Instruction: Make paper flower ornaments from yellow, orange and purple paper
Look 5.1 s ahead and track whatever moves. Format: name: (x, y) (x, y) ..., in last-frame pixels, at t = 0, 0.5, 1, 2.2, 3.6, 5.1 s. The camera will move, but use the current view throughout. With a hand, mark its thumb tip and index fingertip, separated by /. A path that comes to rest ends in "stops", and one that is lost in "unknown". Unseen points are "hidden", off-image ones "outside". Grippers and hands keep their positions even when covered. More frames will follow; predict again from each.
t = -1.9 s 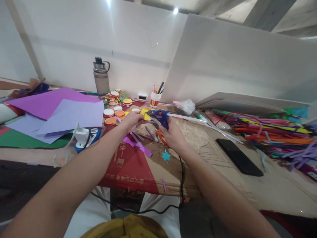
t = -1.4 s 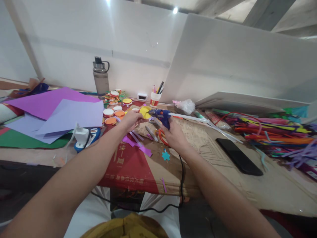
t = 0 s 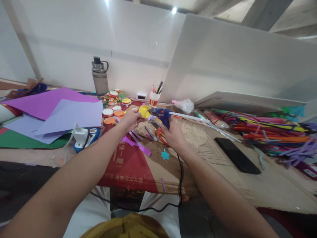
blue hot glue gun: (162, 115) (161, 116) (160, 117) hidden (192, 128) (192, 128)
yellow paper disc: (144, 112) (144, 111) (143, 111) (154, 116) (153, 122) (156, 117)
orange paper disc with purple tab: hidden hidden hidden (156, 111) (159, 118) (163, 112)
left hand: (145, 117)/(147, 112) (144, 117)/(147, 112) (144, 117)/(146, 112) (156, 121)/(157, 116) (154, 117)/(158, 117) (157, 123)/(158, 117)
right hand: (161, 124)/(160, 116) (161, 125)/(159, 117) (160, 126)/(158, 118) (168, 114)/(166, 115) (164, 114)/(167, 115) (168, 113)/(168, 113)

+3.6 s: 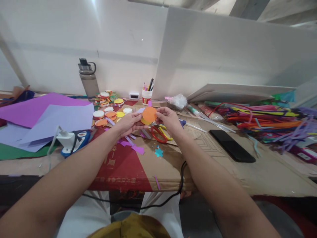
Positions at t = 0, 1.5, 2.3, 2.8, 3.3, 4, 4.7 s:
orange paper disc with purple tab: (149, 116) (152, 109) (152, 109) (142, 116) (142, 116) (141, 117) (144, 116)
left hand: (145, 115)/(148, 114) (147, 121)/(148, 115) (139, 107)/(145, 106) (138, 109)/(143, 105) (137, 109)/(142, 103) (138, 107)/(142, 104) (141, 112)/(145, 105)
right hand: (154, 112)/(157, 112) (157, 109)/(158, 109) (156, 111)/(158, 111) (149, 116)/(151, 118) (149, 115)/(151, 116) (149, 116)/(150, 117) (150, 114)/(153, 115)

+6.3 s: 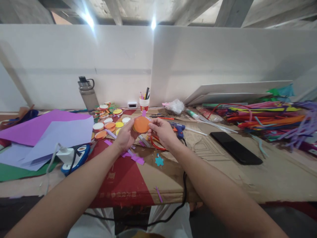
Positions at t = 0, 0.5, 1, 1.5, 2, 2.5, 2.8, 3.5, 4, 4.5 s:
orange paper disc with purple tab: (141, 125) (148, 119) (144, 123) (143, 124) (143, 123) (143, 123) (141, 125) (143, 124) (143, 125) (153, 113)
left hand: (134, 118)/(142, 117) (134, 119)/(137, 119) (137, 119)/(141, 119) (136, 119)/(141, 119) (135, 118)/(141, 118) (135, 118)/(140, 118) (135, 118)/(140, 119) (136, 118)/(143, 118) (145, 124)/(145, 118) (131, 116)/(138, 115)
right hand: (147, 123)/(151, 124) (152, 120)/(156, 120) (149, 123)/(153, 124) (148, 124)/(151, 125) (148, 124)/(152, 124) (148, 124)/(152, 125) (147, 125)/(150, 125) (149, 123)/(151, 124) (149, 123)/(151, 124) (156, 116)/(159, 118)

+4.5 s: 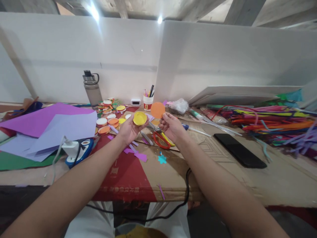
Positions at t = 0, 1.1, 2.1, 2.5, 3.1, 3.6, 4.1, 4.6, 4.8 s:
yellow paper disc: (140, 118) (137, 129) (137, 129) (137, 129) hidden hidden hidden hidden hidden
orange paper disc with purple tab: (158, 110) (154, 114) (153, 115) (152, 116) (153, 118) (148, 122) stops
yellow paper disc: (123, 127) (123, 127) (137, 122) (140, 123) (137, 123) hidden hidden hidden hidden
left hand: (135, 113)/(142, 112) (121, 127)/(122, 127) (135, 116)/(134, 117) (138, 117)/(137, 117) (136, 117)/(135, 118) (149, 122)/(147, 120) (147, 119)/(149, 118) (149, 122)/(150, 118) (149, 122)/(151, 119)
right hand: (161, 113)/(164, 115) (158, 117)/(161, 118) (158, 117)/(160, 119) (157, 118)/(160, 120) (156, 119)/(161, 120) (153, 122)/(155, 123) (155, 120)/(157, 121) stops

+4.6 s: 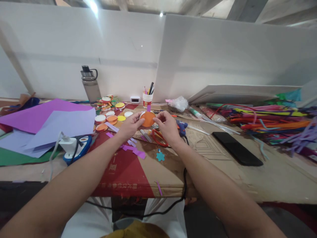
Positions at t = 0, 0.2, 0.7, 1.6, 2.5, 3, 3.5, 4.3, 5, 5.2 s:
orange paper disc with purple tab: (148, 119) (147, 119) (147, 122) (148, 124) (147, 128) (146, 130) (152, 117) (152, 118) (152, 119) (151, 121)
left hand: (148, 119)/(149, 116) (148, 119)/(150, 116) (149, 122)/(150, 120) (147, 118)/(151, 121) (145, 118)/(151, 126) (147, 118)/(154, 128) (139, 109)/(147, 114) (137, 114)/(138, 108) (142, 110)/(143, 113) (143, 111)/(145, 116)
right hand: (154, 118)/(157, 119) (153, 118)/(154, 119) (152, 120)/(153, 123) (152, 123)/(150, 115) (150, 126)/(149, 120) (149, 128)/(150, 123) (154, 117)/(157, 116) (154, 116)/(157, 116) (153, 117)/(156, 117) (152, 119)/(155, 119)

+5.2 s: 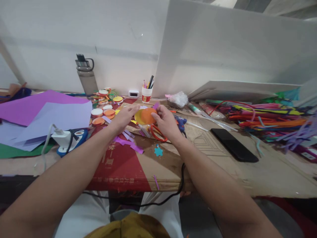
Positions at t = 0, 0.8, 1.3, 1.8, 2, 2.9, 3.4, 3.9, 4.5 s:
orange paper disc with purple tab: (149, 116) (150, 110) (146, 116) (146, 117) (147, 117) (147, 118) (149, 119) (149, 121) (150, 122)
yellow paper disc: (140, 116) (141, 109) (143, 115) (144, 118) (143, 120) hidden hidden hidden hidden
left hand: (141, 105)/(143, 111) (137, 103)/(137, 106) (144, 108)/(147, 110) (144, 109)/(146, 113) (144, 109)/(145, 114) (149, 117)/(149, 113) (149, 115)/(150, 116) (150, 117)/(149, 118) (152, 119)/(151, 120)

